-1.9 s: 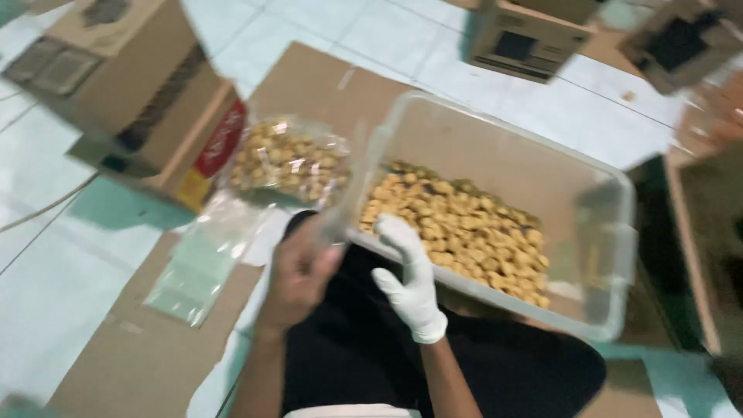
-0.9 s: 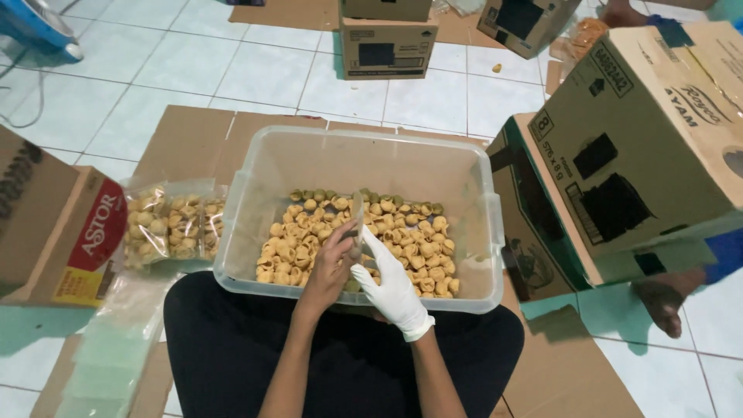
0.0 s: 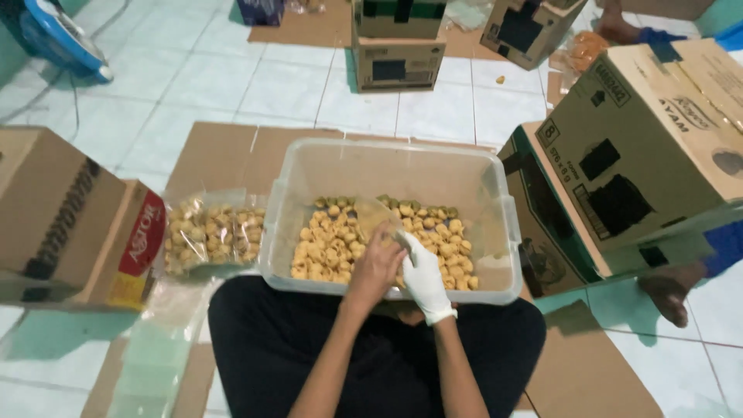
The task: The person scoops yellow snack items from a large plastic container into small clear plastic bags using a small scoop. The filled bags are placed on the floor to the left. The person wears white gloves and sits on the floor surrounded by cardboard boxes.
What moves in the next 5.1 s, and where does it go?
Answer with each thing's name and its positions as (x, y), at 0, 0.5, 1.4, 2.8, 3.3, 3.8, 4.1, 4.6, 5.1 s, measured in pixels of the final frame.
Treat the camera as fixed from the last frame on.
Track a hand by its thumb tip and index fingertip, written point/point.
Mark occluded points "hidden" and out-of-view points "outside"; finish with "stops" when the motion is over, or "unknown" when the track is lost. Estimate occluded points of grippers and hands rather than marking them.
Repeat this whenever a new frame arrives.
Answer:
small clear plastic bag: (376, 221) (365, 219) (364, 222) (356, 203) (370, 194) (376, 205) (339, 202) (354, 168) (358, 217)
left hand: (405, 252)/(399, 255) (395, 254)/(392, 256) (383, 219)/(369, 223) (362, 200)/(391, 207) (391, 225)/(403, 224) (388, 227)/(396, 228) (350, 206)/(368, 211) (381, 206)/(365, 183) (378, 231)/(378, 177)
right hand: (408, 258)/(398, 232) (404, 251)/(397, 230) (393, 248)/(380, 228) (367, 256)/(360, 220) (365, 244)/(361, 222) (354, 248)/(348, 230) (362, 250)/(361, 232) (382, 200)/(400, 166) (378, 217)/(362, 177)

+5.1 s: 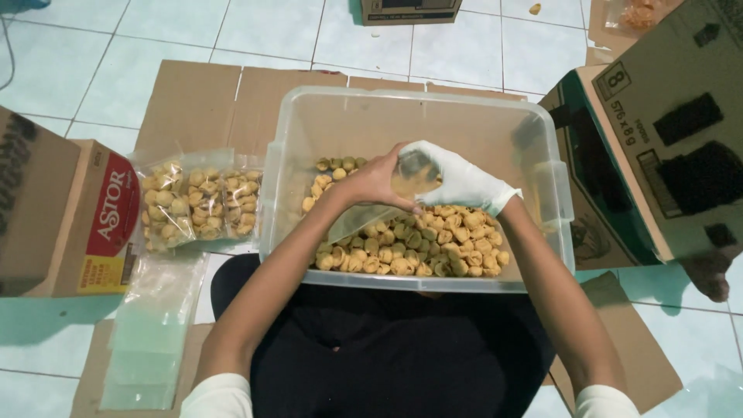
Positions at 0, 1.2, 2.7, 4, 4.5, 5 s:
small clear plastic bag: (392, 197) (390, 187) (406, 185) stops
large translucent plastic container: (417, 189) (417, 189) (432, 183) (439, 191) stops
left hand: (417, 215)/(416, 146) (394, 205)/(403, 150) (409, 206)/(410, 147) (403, 211)/(412, 146) stops
right hand: (419, 201)/(401, 149) (438, 193)/(435, 183) (466, 300)/(442, 269) (432, 252)/(418, 238) (445, 173)/(458, 165) (439, 167)/(450, 165)

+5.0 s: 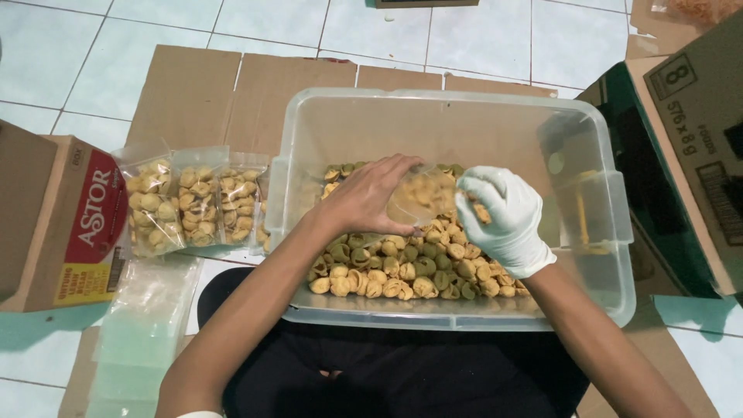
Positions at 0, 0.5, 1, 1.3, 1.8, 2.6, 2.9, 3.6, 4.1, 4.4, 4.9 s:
small clear plastic bag: (413, 201) (414, 197) (413, 197) (413, 196) (412, 189) (410, 196) (410, 196) (411, 194) (406, 186) stops
left hand: (409, 233)/(420, 162) (409, 230)/(420, 161) (407, 229)/(418, 160) (407, 227)/(417, 159) (408, 222)/(413, 151) (405, 229)/(413, 161) (403, 226)/(412, 159) (405, 225)/(411, 157) (404, 218)/(408, 153) stops
right hand: (452, 189)/(464, 188) (429, 265)/(424, 251) (440, 304)/(406, 276) (433, 297)/(412, 273) (438, 260)/(426, 238) (452, 193)/(479, 192) (460, 182)/(460, 175) (447, 280)/(422, 253) (449, 279)/(435, 262) (449, 265)/(434, 246) (436, 263)/(429, 232)

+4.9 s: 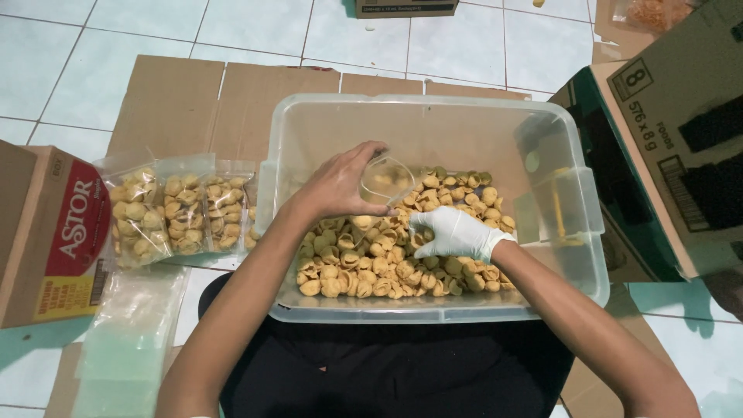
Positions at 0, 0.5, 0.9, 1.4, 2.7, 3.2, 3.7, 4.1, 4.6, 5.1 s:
right hand: (418, 258)/(411, 229) (420, 261)/(409, 229) (424, 183)/(453, 176) (414, 200)/(414, 174) (431, 277)/(424, 256) (436, 280)/(423, 260) (437, 291)/(427, 270) (416, 250)/(410, 232) (426, 198)/(444, 181) (415, 192)/(419, 166)

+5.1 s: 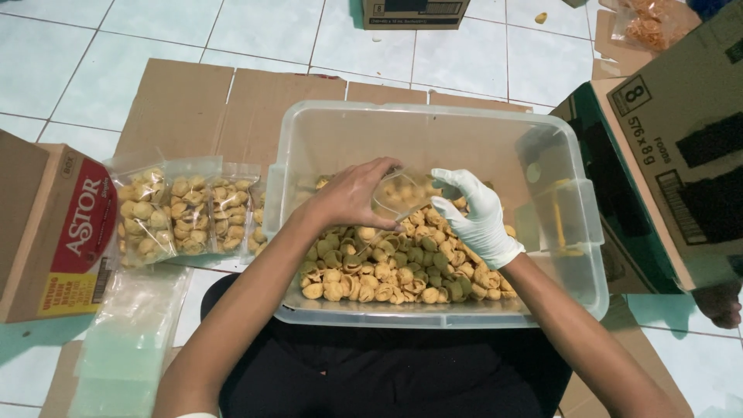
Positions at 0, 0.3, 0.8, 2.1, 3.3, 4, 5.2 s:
small clear plastic bag: (395, 200) (396, 199) (396, 196) (405, 202) (397, 202) (395, 215) (395, 213)
large translucent plastic container: (434, 215) (434, 215) (439, 218) (449, 227) stops
left hand: (394, 230)/(398, 169) (393, 230)/(398, 167) (394, 226)/(398, 164) (399, 235)/(411, 169) (397, 227)/(394, 169) (397, 242)/(393, 182) (394, 242)/(392, 184)
right hand: (428, 196)/(432, 171) (430, 200)/(429, 182) (423, 271)/(425, 259) (395, 281)/(390, 242) (413, 259)/(418, 239) (428, 179)/(444, 154) (408, 265)/(404, 237)

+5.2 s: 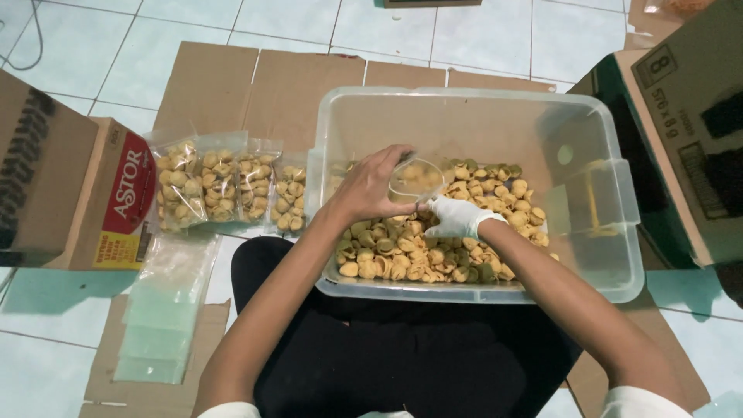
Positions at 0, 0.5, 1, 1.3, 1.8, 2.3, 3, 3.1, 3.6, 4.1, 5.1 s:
handful of yellow snacks: hidden hidden hidden (444, 180) (455, 153) (456, 175) hidden hidden hidden hidden hidden
right hand: (427, 236)/(423, 211) (442, 232)/(432, 222) (437, 213)/(434, 203) (444, 182)/(430, 174) (464, 144)/(457, 141) (438, 158)/(435, 158) (425, 243)/(416, 210) (425, 239)/(414, 202) (421, 241)/(416, 208) (421, 245)/(411, 225) (421, 227)/(420, 215)

